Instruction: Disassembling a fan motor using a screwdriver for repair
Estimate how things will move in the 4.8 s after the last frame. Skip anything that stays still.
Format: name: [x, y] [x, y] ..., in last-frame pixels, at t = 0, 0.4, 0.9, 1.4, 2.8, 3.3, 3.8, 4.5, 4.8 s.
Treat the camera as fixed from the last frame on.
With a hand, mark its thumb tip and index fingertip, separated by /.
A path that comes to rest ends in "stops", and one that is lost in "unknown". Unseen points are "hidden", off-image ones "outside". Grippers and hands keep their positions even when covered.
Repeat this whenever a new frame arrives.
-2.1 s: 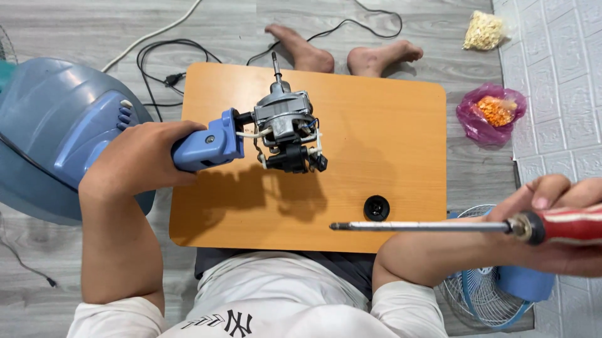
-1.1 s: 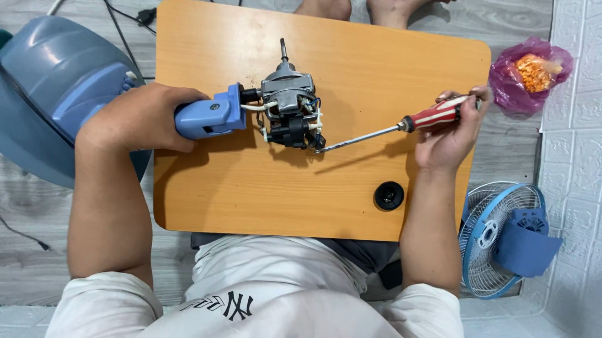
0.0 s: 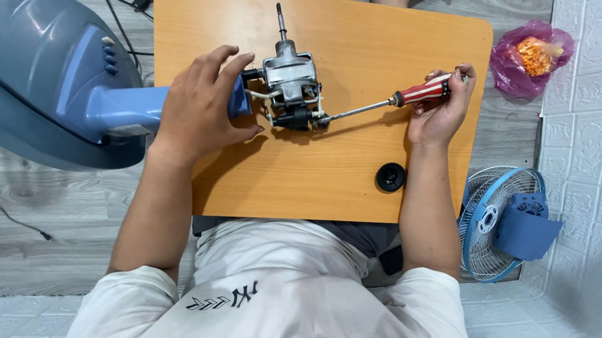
left hand: [256, 124]/[253, 55] [306, 135]/[315, 83] [308, 104]/[310, 96] [309, 106]/[311, 97] [308, 107]/[309, 98] [305, 110]/[313, 100] stops
right hand: [455, 79]/[462, 66] [452, 79]/[460, 65] [447, 69]/[454, 66] [454, 69]/[457, 63] [451, 72]/[460, 54] [445, 76]/[445, 60] [454, 97]/[466, 54] [461, 80]/[439, 67] [448, 102]/[464, 77]

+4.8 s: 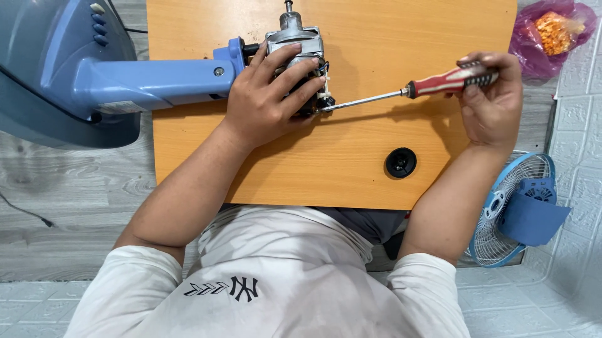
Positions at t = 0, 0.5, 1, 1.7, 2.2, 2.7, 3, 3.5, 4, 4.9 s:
left hand: [316, 96]/[322, 77] [316, 103]/[321, 81] [314, 103]/[323, 81] [314, 107]/[322, 83] [317, 104]/[324, 79] [323, 100]/[326, 78] stops
right hand: [470, 84]/[491, 56] [469, 82]/[483, 55] [465, 76]/[478, 44] [449, 88]/[483, 51] [472, 85]/[507, 46] [491, 68]/[486, 49] [480, 81]/[502, 47] [485, 66]/[484, 50] [480, 68]/[491, 47] [468, 83]/[522, 30]

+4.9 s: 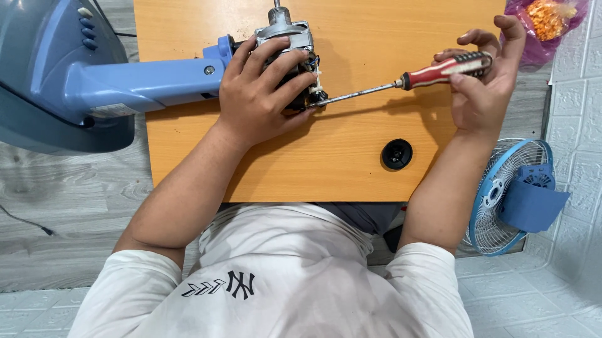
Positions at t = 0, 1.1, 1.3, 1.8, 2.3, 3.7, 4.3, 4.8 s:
screwdriver with flag-pattern handle: [402, 82] [411, 77] [434, 75] [444, 81] [438, 81] [416, 86] [402, 93] [399, 94]
left hand: [315, 96]/[312, 73] [318, 93]/[320, 82] [323, 98]/[312, 94] [310, 100]/[302, 102] [308, 94]/[303, 91] [329, 140]/[330, 137] [321, 147]/[323, 140] [293, 138]/[292, 116]
right hand: [457, 74]/[507, 18] [483, 58]/[499, 28] [511, 52]/[525, 22] [519, 51]/[534, 23] [513, 51]/[529, 23] [455, 37]/[467, 22] [426, 43]/[437, 31] [321, 119]/[326, 77]

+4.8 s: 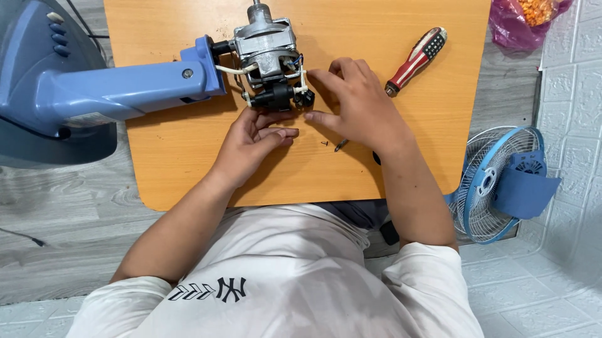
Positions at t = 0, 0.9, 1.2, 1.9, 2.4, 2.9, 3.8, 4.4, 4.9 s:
blue fan body with exposed motor: [117, 92] [110, 93] [107, 92] [109, 87] [105, 87] [105, 85] [105, 88] stops
left hand: [280, 136]/[279, 113] [277, 135]/[278, 109] [267, 125]/[246, 118] [290, 96]/[292, 76] [286, 93]/[290, 77] [285, 94]/[289, 87] [286, 93]/[283, 92] stops
right hand: [308, 115]/[311, 71] [291, 114]/[294, 82] [287, 114]/[292, 77] [290, 111]/[288, 79] [289, 112]/[288, 84] [287, 111]/[289, 81] stops

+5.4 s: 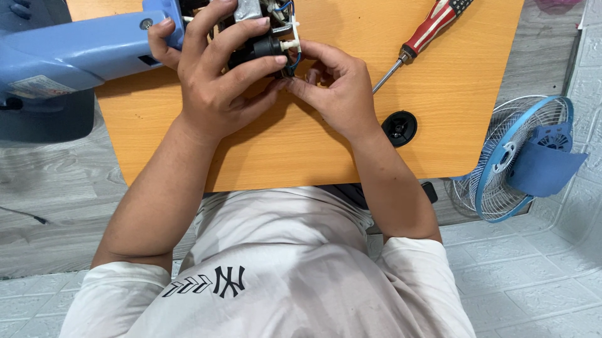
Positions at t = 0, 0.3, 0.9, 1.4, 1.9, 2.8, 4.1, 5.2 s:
blue fan body with exposed motor: [74, 54] [75, 56] [76, 57] [78, 58] [79, 58] [70, 61] [62, 58] [58, 59]
screwdriver with flag-pattern handle: [405, 55] [405, 55] [405, 55] [405, 55] [405, 55] [405, 55] [392, 90] [365, 90]
small screw: hidden hidden hidden [326, 123] [326, 123] hidden hidden [260, 86]
left hand: [288, 67]/[285, 61] [289, 67]/[286, 58] [290, 72]/[286, 61] [288, 74]/[287, 60] [290, 81]/[286, 69] [287, 98]/[284, 93] [262, 80]/[257, 86] [246, 80]/[240, 80]
right hand: [286, 87]/[293, 47] [287, 86]/[292, 48] [289, 92]/[294, 47] [314, 88]/[315, 41] [323, 132]/[329, 116] [291, 105]/[288, 95] [396, 104]/[418, 74] [374, 107]/[392, 75]

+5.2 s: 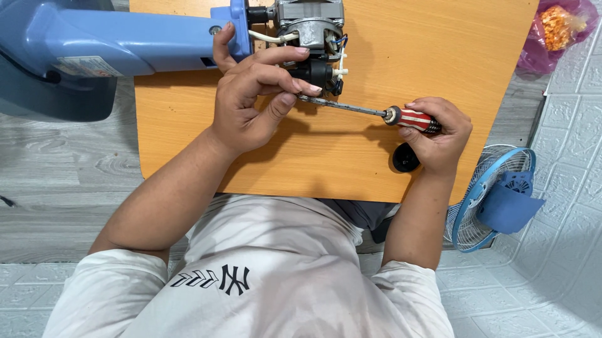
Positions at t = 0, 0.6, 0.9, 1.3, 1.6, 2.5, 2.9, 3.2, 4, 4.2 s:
blue fan body with exposed motor: [130, 42] [127, 43] [127, 44] [127, 44] [128, 45] [130, 44] [129, 43] [131, 43] [127, 43] [117, 40]
screwdriver with flag-pattern handle: [384, 114] [384, 113] [384, 113] [383, 113] [382, 113] [383, 111] [386, 111] [387, 112] [429, 90] [435, 94]
small screw: [301, 97] [302, 97] [300, 96] [299, 95] [297, 94] [295, 92] [299, 91] [304, 93] [355, 32] [363, 44]
left hand: [300, 91]/[296, 90] [301, 89]/[296, 91] [300, 85]/[295, 90] [301, 87]/[297, 91] [299, 87]/[294, 90] [296, 85]/[293, 90] [301, 81]/[297, 91] [307, 87]/[301, 94] [326, 78]/[332, 33] [302, 43]/[324, 15]
right hand: [393, 130]/[412, 104] [394, 130]/[411, 105] [394, 128]/[410, 105] [393, 129]/[410, 105] [392, 128]/[409, 105] [393, 127]/[411, 104] [396, 125]/[418, 104] [396, 128]/[417, 105] [433, 111]/[460, 96] [438, 113]/[465, 98]

